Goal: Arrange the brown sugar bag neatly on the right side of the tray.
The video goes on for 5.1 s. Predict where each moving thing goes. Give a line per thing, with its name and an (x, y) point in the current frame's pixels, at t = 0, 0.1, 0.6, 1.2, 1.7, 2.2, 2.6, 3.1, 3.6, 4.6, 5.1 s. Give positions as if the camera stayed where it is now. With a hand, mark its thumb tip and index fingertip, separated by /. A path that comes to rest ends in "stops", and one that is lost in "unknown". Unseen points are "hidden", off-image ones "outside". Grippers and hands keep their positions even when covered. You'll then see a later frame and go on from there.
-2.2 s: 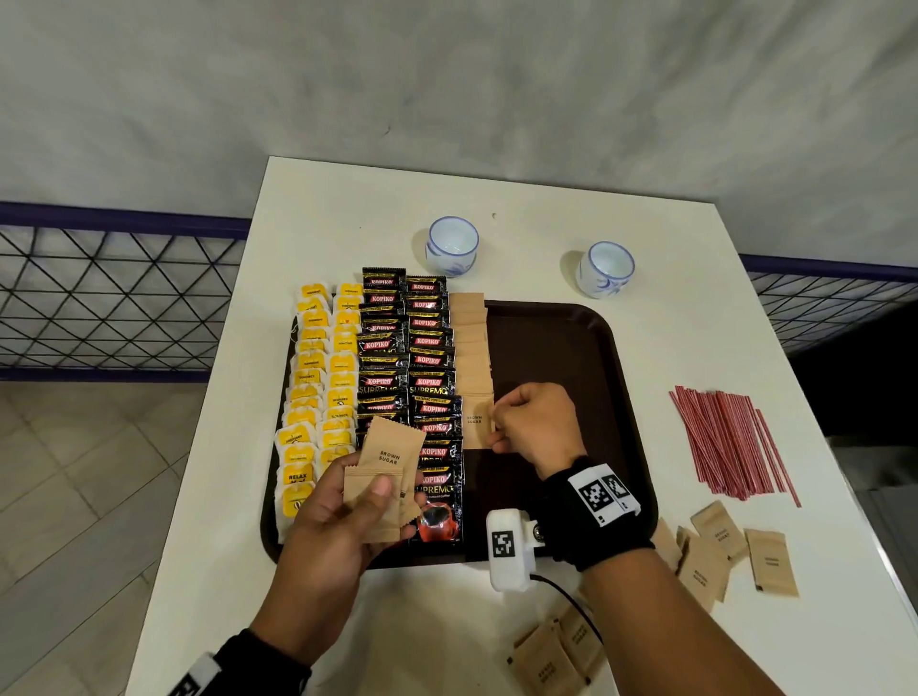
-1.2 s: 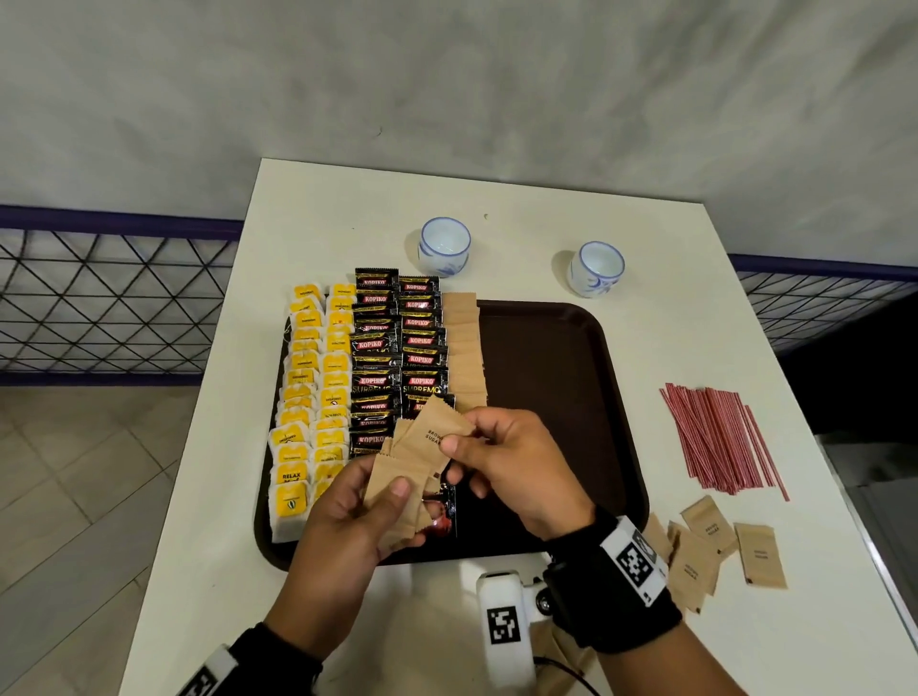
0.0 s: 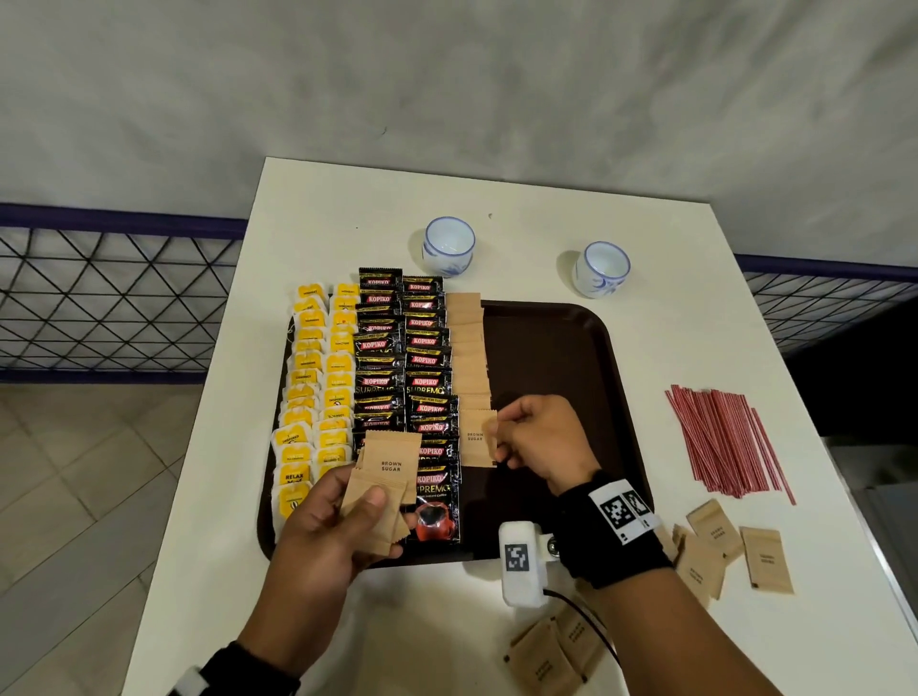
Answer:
brown sugar packet: (479, 438) (479, 438) (476, 436) (474, 418) (474, 418) (474, 418) (474, 418) (474, 418) hidden hidden hidden
brown sugar packet: (390, 461) (391, 461) (397, 460) (421, 459) (439, 456) (492, 456) (482, 453) (479, 453) stops
brown sugar packet: hidden hidden hidden hidden hidden hidden hidden hidden (410, 478) (506, 477) (484, 473)
stack of brown sugar packets: (379, 502) (380, 502) (384, 503) (399, 503) (401, 504) (392, 501) (391, 500) (393, 500) (401, 499) (403, 526) (403, 531)
left hand: (375, 495)/(383, 469) (376, 495)/(385, 471) (380, 495)/(388, 469) (398, 492)/(408, 470) (402, 495)/(412, 472) (391, 496)/(400, 472) (388, 497)/(397, 473) (393, 499)/(402, 477) (394, 487)/(410, 469) (405, 508)/(420, 487) (405, 514)/(420, 491)
right hand: (492, 429)/(496, 428) (493, 429)/(496, 428) (492, 422)/(493, 427) (447, 459)/(452, 449) (456, 460)/(460, 458) (511, 455)/(510, 458) (503, 452)/(500, 453) (508, 452)/(495, 458) (477, 454)/(474, 450) (525, 470)/(524, 469) (502, 463)/(499, 464)

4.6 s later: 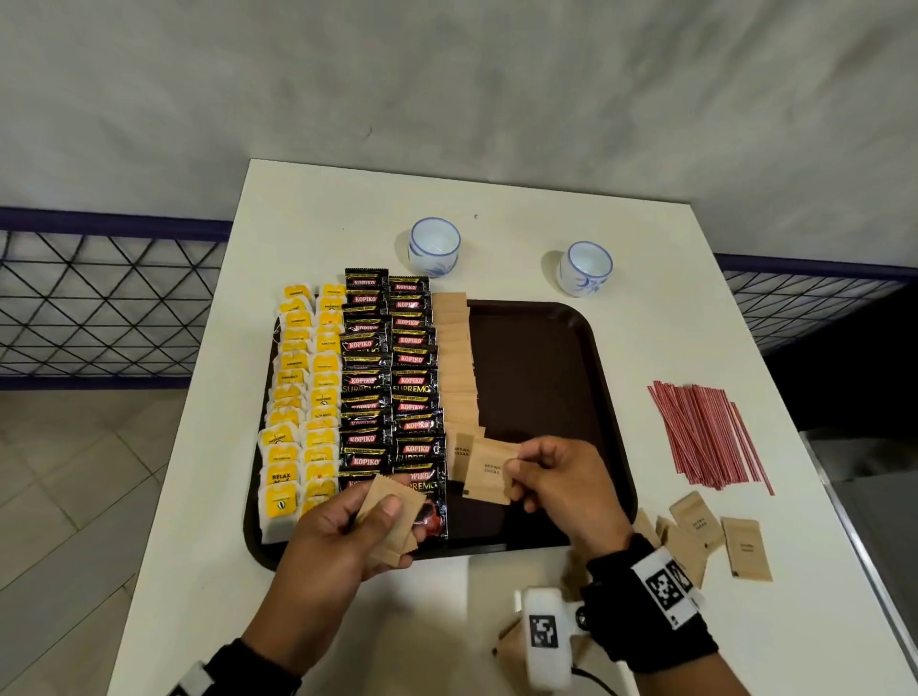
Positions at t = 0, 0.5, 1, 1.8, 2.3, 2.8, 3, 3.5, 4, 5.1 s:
brown sugar packet: (491, 471) (470, 468) (468, 456) (465, 461) (464, 448) (464, 448) (464, 448) (464, 448) (464, 448) hidden
brown sugar packet: (392, 511) (393, 516) (395, 518) (402, 511) (430, 498) (464, 482) (492, 477) (471, 475) (468, 476) (460, 472)
stack of brown sugar packets: (390, 522) (390, 528) (392, 529) (396, 527) (422, 537) hidden hidden hidden hidden hidden
brown sugar packet: hidden hidden hidden hidden hidden (410, 555) (400, 556) (397, 545) (404, 539) (488, 497)
left hand: (392, 504)/(407, 484) (392, 511)/(407, 487) (395, 512)/(411, 490) (392, 499)/(417, 485) (415, 494)/(440, 478) (417, 515)/(437, 503) (404, 543)/(429, 512) (396, 546)/(399, 515) (395, 536)/(401, 522) (397, 533)/(414, 513)
right hand: (511, 466)/(510, 464) (489, 459)/(486, 460) (482, 450)/(469, 441) (483, 440)/(483, 436) (448, 495)/(452, 492) (487, 477)/(481, 478) (514, 467)/(511, 470) (489, 464)/(490, 465) (482, 463)/(486, 467) (513, 494)/(510, 494)

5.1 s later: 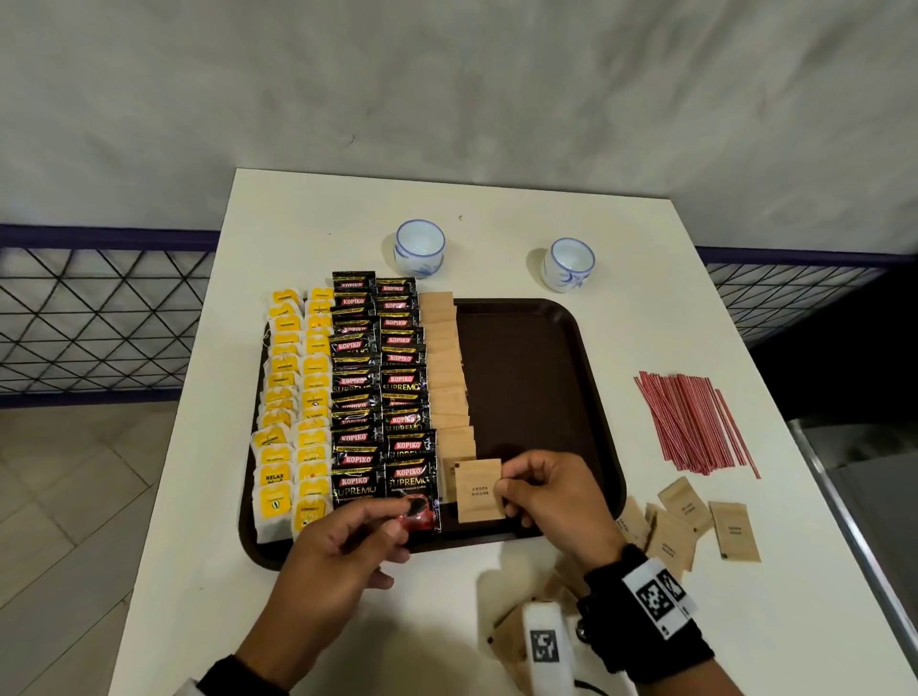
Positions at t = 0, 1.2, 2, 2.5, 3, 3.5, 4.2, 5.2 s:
brown sugar packet: (479, 489) (460, 476) stops
small bunch of brown sugar packets: (734, 531) (734, 531) (717, 525) (683, 541) (737, 527) (519, 564) (458, 599) (412, 600)
brown sugar packet: hidden hidden hidden hidden hidden hidden (472, 530) (467, 504)
left hand: (390, 527)/(406, 506) (402, 543)/(420, 526) (552, 679)/(561, 613) (561, 667)/(563, 606) (565, 645)/(559, 597) (501, 563)/(498, 543) (445, 586)/(458, 565) (403, 586)/(413, 572)
right hand: (503, 486)/(501, 485) (521, 485)/(522, 482) (680, 556)/(718, 489) (673, 546)/(687, 524) (737, 528)/(746, 514) (519, 562)/(511, 535) (473, 498)/(455, 505) (479, 502)/(485, 494)

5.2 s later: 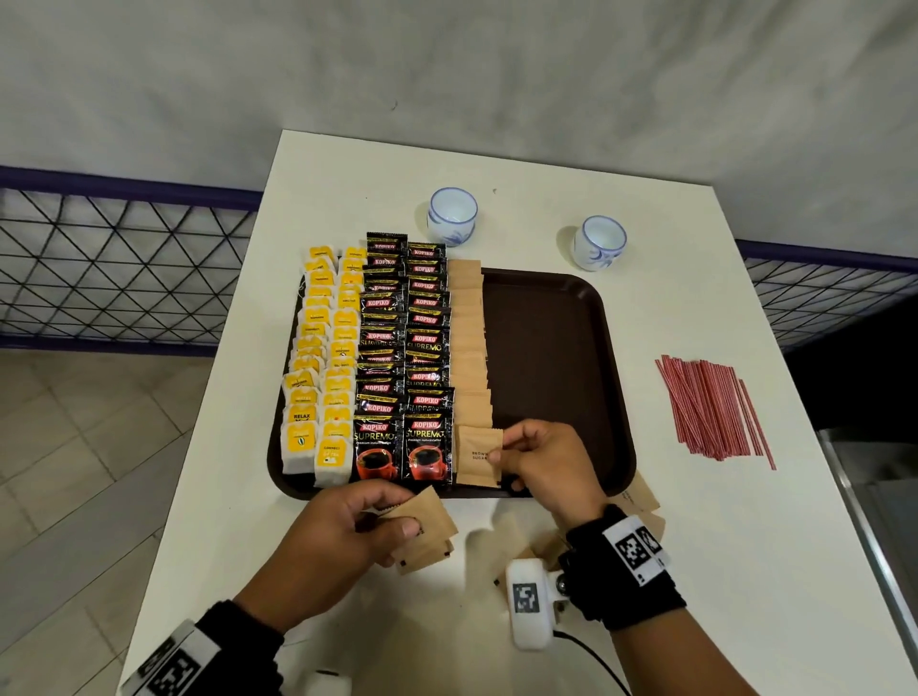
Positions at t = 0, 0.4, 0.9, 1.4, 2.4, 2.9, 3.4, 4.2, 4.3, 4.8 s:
small bunch of brown sugar packets: (422, 531) (426, 521) (438, 499) (455, 474) (413, 414) (415, 431) (419, 409) (426, 374) (430, 375) hidden
brown sugar packet: (479, 456) (476, 458) (476, 426) stops
brown sugar packet: hidden (432, 503) (450, 473) (467, 430) (505, 255) (499, 260) (497, 260) (499, 235) stops
brown sugar packet: hidden hidden hidden hidden hidden hidden hidden (459, 370) (464, 372) (517, 281)
left hand: (413, 524)/(424, 511) (418, 508)/(428, 486) (435, 479)/(439, 474) (459, 461)/(466, 439) (426, 481)/(413, 440) (411, 478)/(421, 437) unknown
right hand: (491, 460)/(497, 453) (483, 460)/(496, 450) (474, 496)/(476, 475) (480, 450)/(486, 441) (523, 265)/(520, 262) (515, 273)/(512, 268) (516, 271)/(509, 268) (458, 399)/(458, 392) (463, 397)/(462, 388) (533, 294)/(536, 287)

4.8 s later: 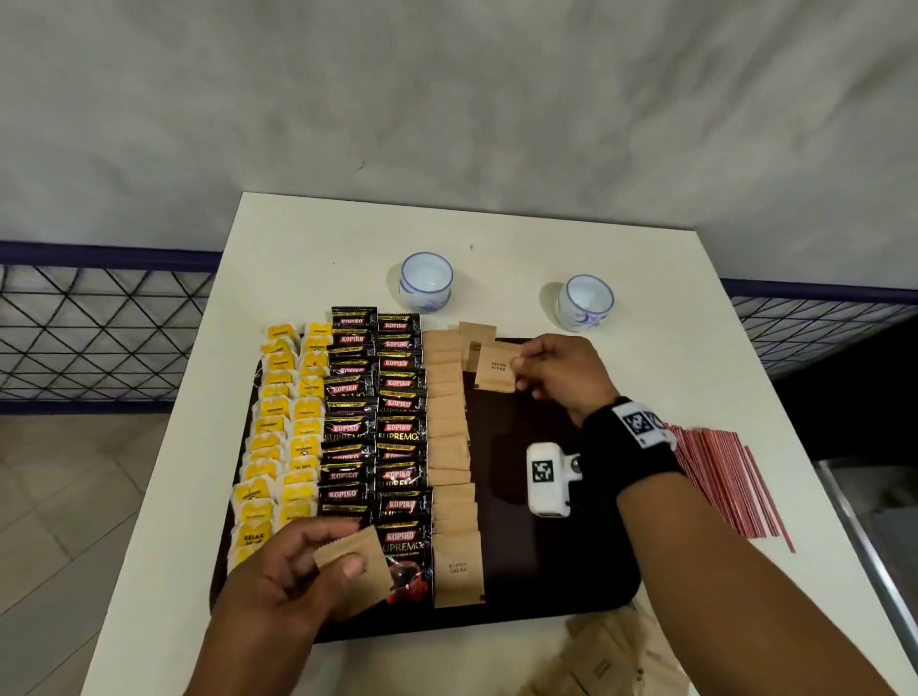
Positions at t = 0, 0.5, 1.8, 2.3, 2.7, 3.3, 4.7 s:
brown sugar packet: (498, 366) (483, 362) (476, 344) stops
brown sugar packet: (354, 571) (357, 589) (393, 528) (473, 444) (486, 370) (479, 367) (477, 361)
stack of brown sugar packets: (624, 653) (624, 653) (624, 653) (624, 653) (624, 653) (624, 653) outside
left hand: (361, 568)/(362, 541) (360, 588)/(365, 564) (396, 523)/(393, 499) (394, 503)/(409, 483) (363, 648)/outside outside/(393, 686) outside
right hand: (516, 368)/(520, 361) (507, 362)/(497, 360) (444, 448)/(441, 438) (494, 449)/(495, 448) (506, 372)/(505, 367) (500, 371)/(498, 363) (606, 685)/(625, 607)

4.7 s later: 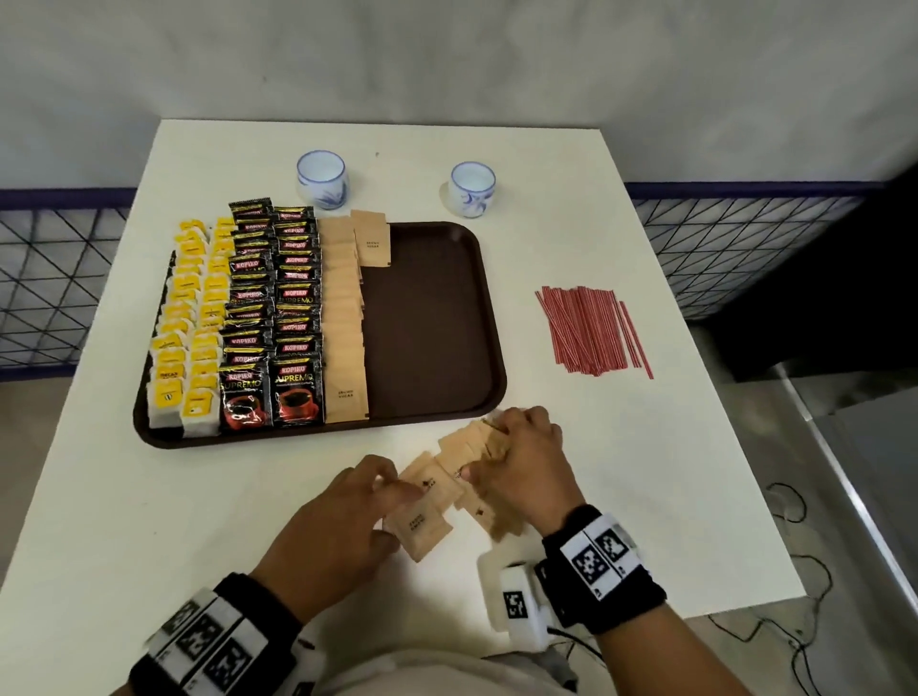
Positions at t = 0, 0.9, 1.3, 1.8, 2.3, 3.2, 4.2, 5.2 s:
stack of brown sugar packets: (473, 452) (420, 388) (328, 372) (267, 336) (245, 357) (217, 366) (240, 335) (240, 343)
brown sugar packet: hidden hidden hidden (328, 350) (367, 305) (374, 254) (348, 238) (348, 238)
brown sugar packet: hidden hidden hidden (293, 351) (274, 368) (262, 389) (286, 350) (394, 259)
left hand: (402, 532)/(425, 488) (408, 415)/(409, 384) (360, 390)/(368, 356) (320, 365)/(336, 351) (292, 386)/(311, 366) (274, 404)/(293, 383) (294, 370)/(311, 354) (278, 366)/(304, 357)
right hand: (464, 466)/(490, 417) (436, 386)/(436, 366) (364, 381)/(366, 363) (350, 341)/(351, 338) (394, 300)/(393, 299) (392, 249)/(385, 247) (324, 295)/(333, 297) (412, 259)/(408, 250)

